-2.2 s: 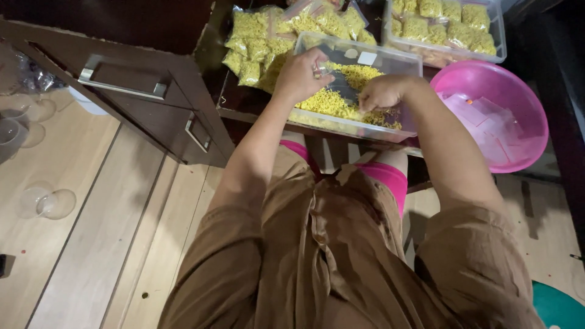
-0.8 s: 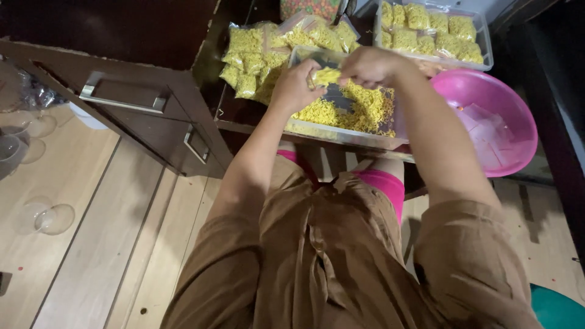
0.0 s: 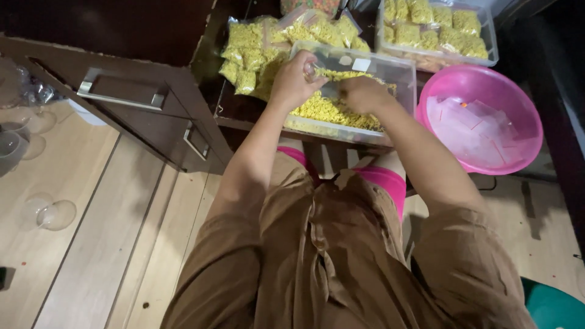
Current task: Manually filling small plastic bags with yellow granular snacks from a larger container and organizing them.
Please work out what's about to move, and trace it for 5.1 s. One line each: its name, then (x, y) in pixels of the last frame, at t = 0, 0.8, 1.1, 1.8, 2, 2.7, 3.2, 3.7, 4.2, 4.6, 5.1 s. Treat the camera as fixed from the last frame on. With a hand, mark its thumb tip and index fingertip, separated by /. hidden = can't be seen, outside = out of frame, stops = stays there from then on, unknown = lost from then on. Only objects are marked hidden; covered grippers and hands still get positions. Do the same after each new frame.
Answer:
small zip bag of yellow snacks: (311, 73) (314, 75) (314, 76) (311, 72) (312, 73) (315, 77) (314, 77) (313, 78) (331, 102) (340, 86) (340, 84)
clear plastic spoon: (334, 71) (352, 83) (341, 71) (330, 60) (359, 63) (346, 78) (324, 75) (341, 80) hidden hidden hidden
left hand: (328, 80)/(316, 62) (325, 84)/(317, 66) (326, 87)/(319, 65) (323, 86)/(316, 67) (325, 86)/(320, 67) (324, 91)/(320, 70) (320, 89)/(319, 65) (325, 88)/(319, 66) (345, 97)/(341, 58) (332, 79)/(332, 75) (333, 70)/(329, 75)
right hand: (347, 101)/(344, 103) (355, 85)/(368, 95) (354, 69)/(356, 81) (367, 53)/(358, 73) (374, 66)/(381, 89) (353, 73)/(352, 81) (335, 66)/(330, 77) (362, 80)/(357, 80) (342, 76)/(340, 58) (354, 70)/(357, 64) (356, 64)/(357, 66)

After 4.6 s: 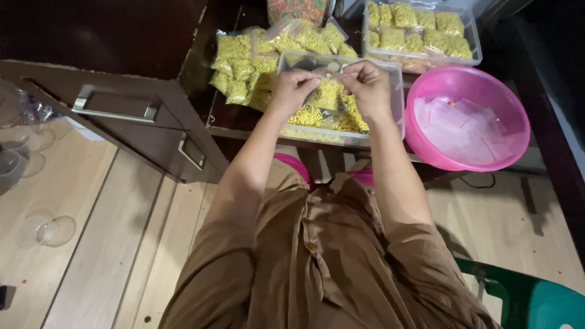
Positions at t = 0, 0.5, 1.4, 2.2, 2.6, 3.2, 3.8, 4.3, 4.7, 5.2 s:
small zip bag of yellow snacks: (328, 91) (328, 89) (328, 91) (327, 97) (332, 95) (329, 101) (326, 105) stops
left hand: (320, 85)/(319, 81) (320, 77)/(317, 82) (319, 76)/(320, 78) (321, 83)/(323, 83) (322, 81)/(325, 79) (327, 91)/(329, 88) (326, 92)/(329, 92) (326, 94)/(326, 94) (329, 95)/(328, 89) (327, 92)/(326, 94)
right hand: (341, 75)/(344, 70) (342, 70)/(343, 72) (350, 77)/(352, 72) (338, 84)/(336, 83) (350, 79)/(346, 79) (341, 81)/(337, 82) (330, 90)/(330, 91) (329, 93)/(330, 95) (337, 86)/(335, 87) (331, 91)/(329, 93)

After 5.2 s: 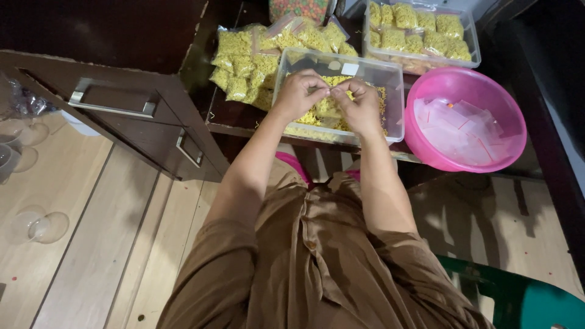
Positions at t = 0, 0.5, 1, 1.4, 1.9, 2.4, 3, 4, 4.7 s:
small zip bag of yellow snacks: (327, 106) (336, 95) (332, 97) (332, 86) (256, 37) (259, 50) (256, 26) (257, 37) (257, 37)
small zip bag of yellow snacks: hidden hidden hidden hidden hidden hidden (468, 119) (314, 85) (321, 95)
left hand: (327, 92)/(326, 93) (324, 83)/(324, 85) (323, 83)/(324, 82) (331, 89)/(327, 71) (271, 48)/(266, 41) (262, 54)/(274, 45) (264, 35)/outside (311, 75)/(310, 71) (320, 100)/(325, 85)
right hand: (331, 90)/(330, 93) (359, 77)/(353, 84) (349, 80)/(346, 85) (359, 85)/(361, 66) (444, 123)/(443, 113) (456, 122)/(446, 122) (478, 109)/(473, 106) (323, 99)/(323, 86) (327, 97)/(328, 99)

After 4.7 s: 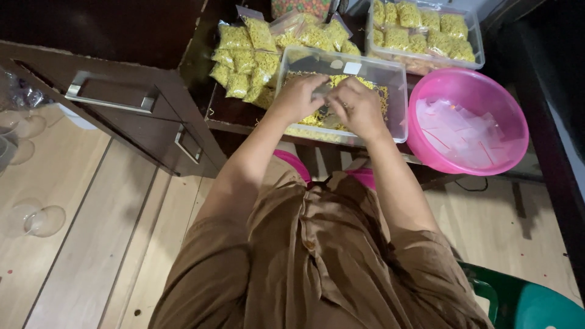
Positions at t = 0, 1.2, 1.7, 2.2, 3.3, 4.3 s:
small zip bag of yellow snacks: (324, 94) (304, 69) (304, 71) (304, 70) (309, 81) (306, 75)
clear plastic spoon: hidden (335, 117) (348, 117) (362, 118) (342, 94) (317, 70)
left hand: (323, 100)/(328, 85) (321, 80)/(313, 66) (320, 82)/(312, 68) (319, 82)/(312, 67) (311, 88)/(314, 73) (320, 86)/(310, 68)
right hand: (330, 97)/(331, 99) (343, 116)/(340, 114) (395, 88)/(401, 98) (363, 110)/(377, 118) (343, 98)/(357, 104) (343, 73)/(331, 70)

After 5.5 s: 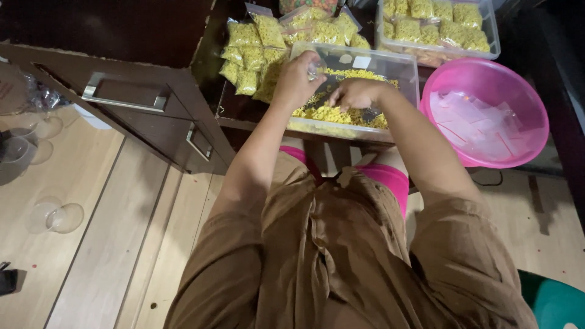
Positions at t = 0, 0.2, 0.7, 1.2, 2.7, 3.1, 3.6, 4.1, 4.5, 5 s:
small zip bag of yellow snacks: (314, 71) (317, 73) (317, 77) (315, 71) (316, 74) (317, 76) (316, 72) (314, 74) (323, 72) (344, 77)
clear plastic spoon: (333, 109) (340, 104) (338, 69) (323, 62) (348, 79) (336, 66) (334, 67) (333, 69) hidden hidden
left hand: (325, 78)/(320, 62) (324, 81)/(321, 67) (323, 89)/(321, 64) (332, 80)/(319, 59) (322, 86)/(321, 65) (325, 86)/(321, 62) (331, 77)/(320, 63) (327, 81)/(318, 64) (333, 81)/(324, 54) (336, 74)/(336, 63)
right hand: (338, 112)/(328, 107) (348, 100)/(339, 98) (348, 67)/(343, 63) (335, 51)/(337, 63) (357, 86)/(357, 85) (352, 71)/(354, 69) (336, 65)/(332, 66) (353, 74)/(346, 72) (332, 82)/(332, 80) (358, 64)/(356, 71)

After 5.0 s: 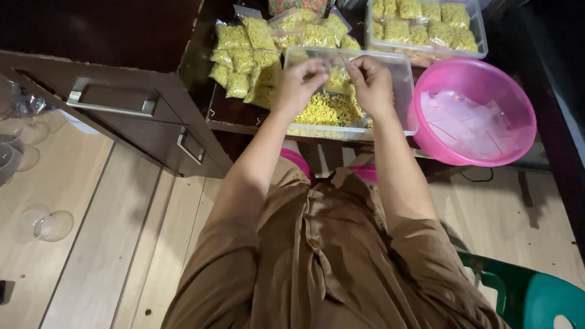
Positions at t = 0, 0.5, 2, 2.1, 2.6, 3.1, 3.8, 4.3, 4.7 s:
small zip bag of yellow snacks: (335, 79) (336, 81) (309, 72) (308, 73) (312, 72) (306, 70) (308, 75) (323, 74) (338, 84)
left hand: (327, 76)/(327, 65) (322, 73)/(323, 73) (317, 81)/(314, 63) (318, 82)/(315, 64) (318, 85)/(313, 63) (323, 83)/(306, 64) (323, 86)/(315, 67) (332, 90)/(328, 40) (325, 74)/(326, 66)
right hand: (349, 65)/(347, 73) (355, 64)/(356, 73) (327, 104)/(327, 108) (332, 99)/(333, 101) (324, 63)/(316, 62) (342, 51)/(339, 51) (311, 78)/(317, 78) (325, 82)/(329, 86) (352, 70)/(350, 70)

